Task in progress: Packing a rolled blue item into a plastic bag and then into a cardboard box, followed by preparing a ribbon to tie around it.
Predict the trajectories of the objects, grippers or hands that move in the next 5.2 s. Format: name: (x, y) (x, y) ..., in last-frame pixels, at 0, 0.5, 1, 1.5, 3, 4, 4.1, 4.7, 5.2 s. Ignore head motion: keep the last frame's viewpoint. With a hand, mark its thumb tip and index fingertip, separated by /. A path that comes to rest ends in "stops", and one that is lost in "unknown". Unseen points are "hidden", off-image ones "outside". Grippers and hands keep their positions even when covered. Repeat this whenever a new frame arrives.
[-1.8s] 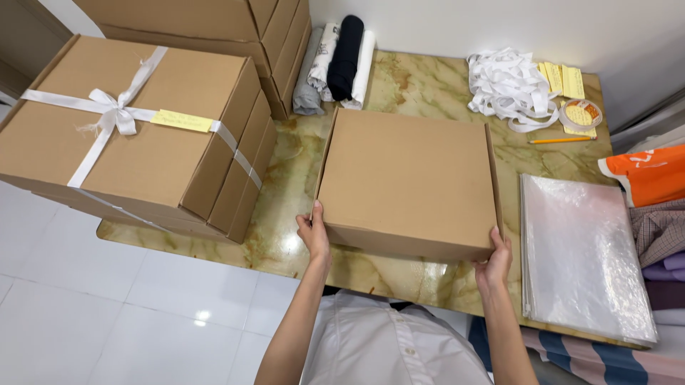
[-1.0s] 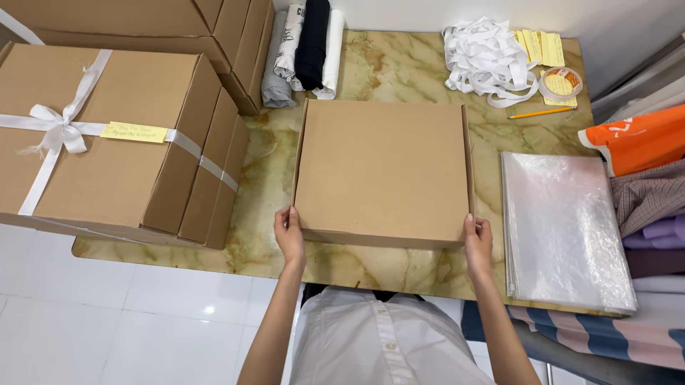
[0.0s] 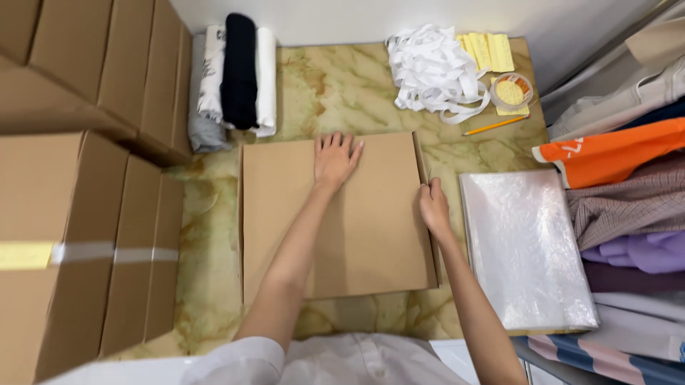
long white ribbon: hidden hidden hidden (405, 92) (373, 143) (376, 142) (381, 150) (342, 144) (352, 195)
left hand: (363, 145)/(352, 137) (358, 126)/(355, 140) (359, 127)/(356, 138) (413, 121)/(394, 86) (396, 109)/(396, 117) (321, 124)/(328, 123) (358, 123)/(364, 126) (266, 136)/(265, 137) (333, 181)/(319, 171)
right hand: (428, 184)/(425, 188) (435, 102)/(437, 101) (420, 111)/(434, 90) (409, 90)/(413, 77) (390, 139)/(386, 138) (431, 95)/(418, 90) (418, 97)/(403, 94) (462, 108)/(457, 109) (437, 132)/(425, 135)

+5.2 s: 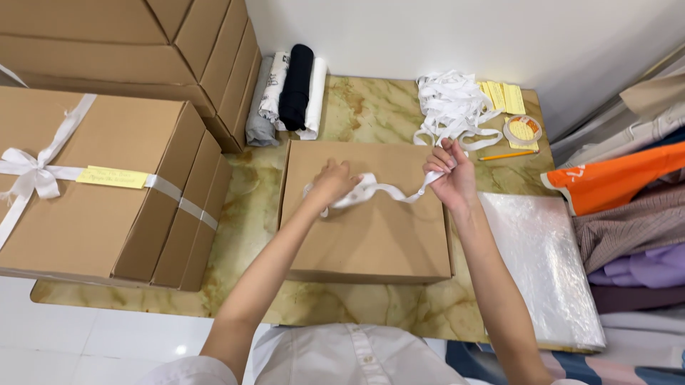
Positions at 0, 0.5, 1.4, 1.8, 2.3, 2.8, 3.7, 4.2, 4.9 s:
long white ribbon: (377, 188) (368, 192) (379, 202) (384, 204) (363, 213) (361, 213) (366, 208) stops
left hand: (361, 178)/(349, 170) (402, 214)/(408, 203) (383, 207)/(388, 201) (381, 207)/(385, 202) (356, 215)/(363, 209) (353, 210)/(357, 208) (364, 205)/(364, 210) (364, 205)/(366, 210) (359, 202)/(360, 205)
right hand: (454, 139)/(445, 137) (443, 149)/(427, 148) (386, 204)/(389, 200) (390, 206)/(389, 203) (369, 213)/(367, 208) (371, 213)/(369, 206) (370, 208)/(372, 204) (371, 205)/(372, 207) (372, 203)/(370, 212)

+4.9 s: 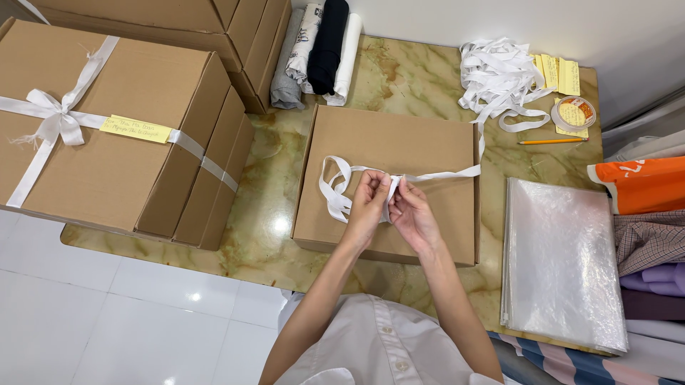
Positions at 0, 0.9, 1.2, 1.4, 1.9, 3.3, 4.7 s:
long white ribbon: (393, 184) (377, 168) (370, 171) (371, 175) (377, 192) (399, 329) outside
left hand: (387, 176)/(388, 180) (284, 157)/(291, 155) (239, 162)/(245, 156) (234, 163)/(232, 155) (259, 156)/(254, 145) (408, 318)/(418, 314) outside
right hand: (401, 178)/(397, 187) (490, 175)/(485, 182) (527, 190)/(514, 194) (540, 197)/(525, 201) (556, 184)/(554, 185) outside/(526, 382) outside

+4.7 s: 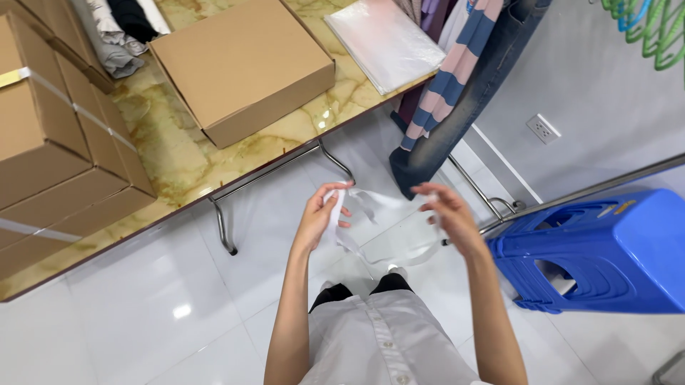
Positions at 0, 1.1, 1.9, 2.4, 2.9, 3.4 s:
long white ribbon: (364, 203) (331, 190) (345, 191) (349, 202) (345, 211) (344, 202)
left hand: (336, 193)/(348, 185) (217, 211)/(208, 199) (295, 184)/(302, 182) (322, 187)/(341, 187) (346, 199)/(364, 208) (334, 202)/(340, 203)
right hand: (429, 201)/(423, 184) (446, 164)/(436, 177) (353, 192)/(344, 177) (345, 177)/(326, 184) (351, 179)/(327, 191) (356, 185)/(352, 202)

